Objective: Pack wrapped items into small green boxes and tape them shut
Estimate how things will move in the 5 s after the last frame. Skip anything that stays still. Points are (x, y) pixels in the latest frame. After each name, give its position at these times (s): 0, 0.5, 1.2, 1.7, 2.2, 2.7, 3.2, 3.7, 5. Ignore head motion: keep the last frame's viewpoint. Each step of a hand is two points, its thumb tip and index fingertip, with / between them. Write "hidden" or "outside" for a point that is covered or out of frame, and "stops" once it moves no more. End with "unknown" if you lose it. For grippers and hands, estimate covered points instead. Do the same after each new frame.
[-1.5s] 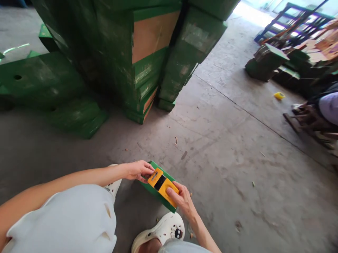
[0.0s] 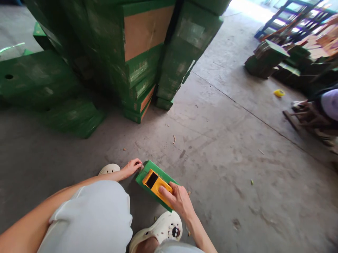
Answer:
yellow tape dispenser: (159, 186) (159, 187) (158, 188) (176, 204) (177, 205) (177, 205) (199, 232) (194, 221) (195, 222)
left hand: (141, 164)/(141, 165) (140, 164)/(140, 162) (141, 175)/(147, 157) (145, 191)/(154, 166) (142, 188)/(153, 168) (153, 207)/(168, 179) (159, 203)/(173, 182) (164, 210)/(178, 187) (153, 199)/(172, 181)
right hand: (161, 186)/(171, 195) (161, 186)/(170, 196) (159, 186)/(168, 196) (174, 202)/(181, 212) (178, 205)/(187, 215) (177, 208)/(184, 215) (203, 234)/(209, 245) (194, 220)/(199, 223) (197, 220)/(202, 228)

